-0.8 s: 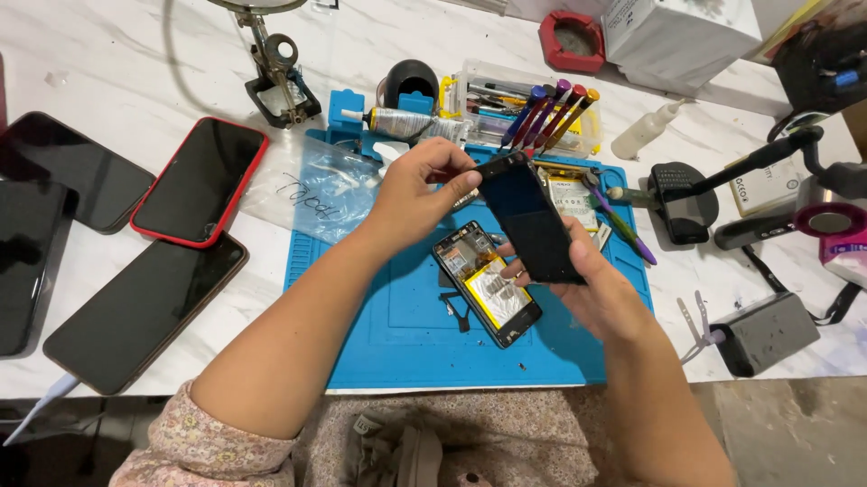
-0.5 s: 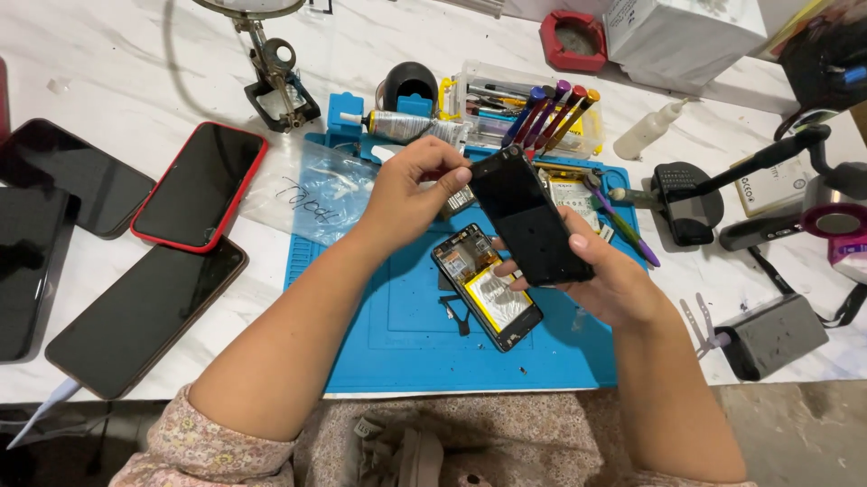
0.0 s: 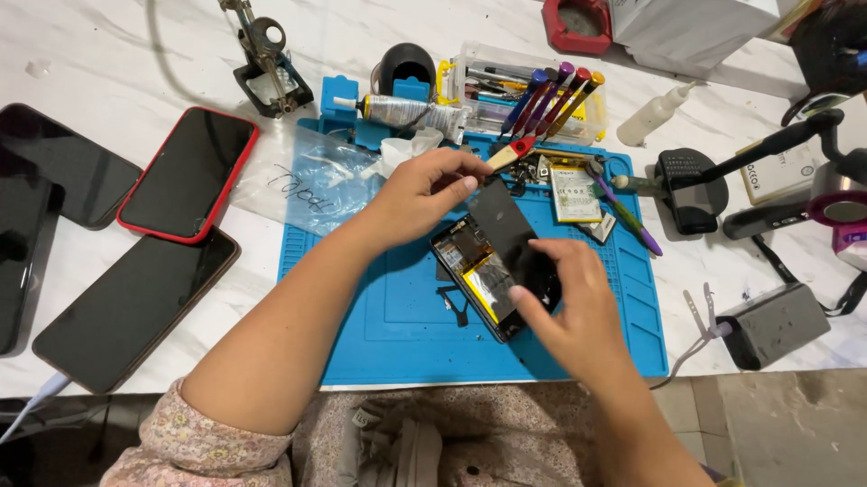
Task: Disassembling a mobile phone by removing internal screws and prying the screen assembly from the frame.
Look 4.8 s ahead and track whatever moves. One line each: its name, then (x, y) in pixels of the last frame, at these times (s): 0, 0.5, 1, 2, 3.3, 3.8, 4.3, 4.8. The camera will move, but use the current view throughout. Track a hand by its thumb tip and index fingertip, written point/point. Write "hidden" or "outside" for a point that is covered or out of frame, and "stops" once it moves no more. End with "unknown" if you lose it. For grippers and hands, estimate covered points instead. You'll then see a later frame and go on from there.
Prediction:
black phone back cover: (513, 241) (475, 267) (477, 280) (507, 288) (518, 293) (523, 293) (519, 280) (557, 290)
opened phone body with yellow-edged battery: (478, 279) (478, 279) (478, 279) (522, 282) (535, 287) (539, 288) (533, 274) (575, 284)
left hand: (473, 178)/(488, 170) (460, 218)/(469, 205) (451, 236)/(465, 218) (481, 259)/(493, 235) (507, 278)/(520, 273) (511, 280)/(540, 277) (519, 287)/(539, 265) (533, 271)/(540, 264)
right hand: (517, 294)/(531, 246) (475, 307)/(496, 269) (482, 323)/(499, 283) (525, 323)/(557, 346) (521, 307)/(542, 323) (513, 296)/(546, 308) (540, 300)/(565, 323) (602, 308)/(605, 334)

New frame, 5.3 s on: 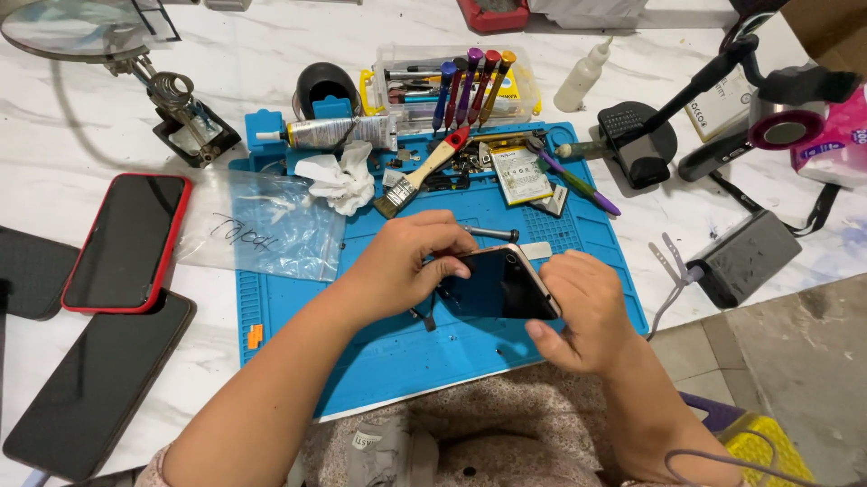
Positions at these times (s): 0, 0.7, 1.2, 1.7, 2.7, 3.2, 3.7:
black phone back cover: (496, 284) (464, 259) (446, 209) (461, 197) (429, 218) (438, 219) (453, 231)
opened phone body with yellow-edged battery: (500, 281) (463, 255) (446, 208) (461, 193) (436, 210) (441, 207) (452, 220)
left hand: (475, 266)/(475, 259) (434, 241)/(441, 227) (427, 181)/(435, 170) (417, 187)/(425, 170) (404, 184)/(399, 171) (418, 208)/(409, 167) (445, 220)/(443, 209)

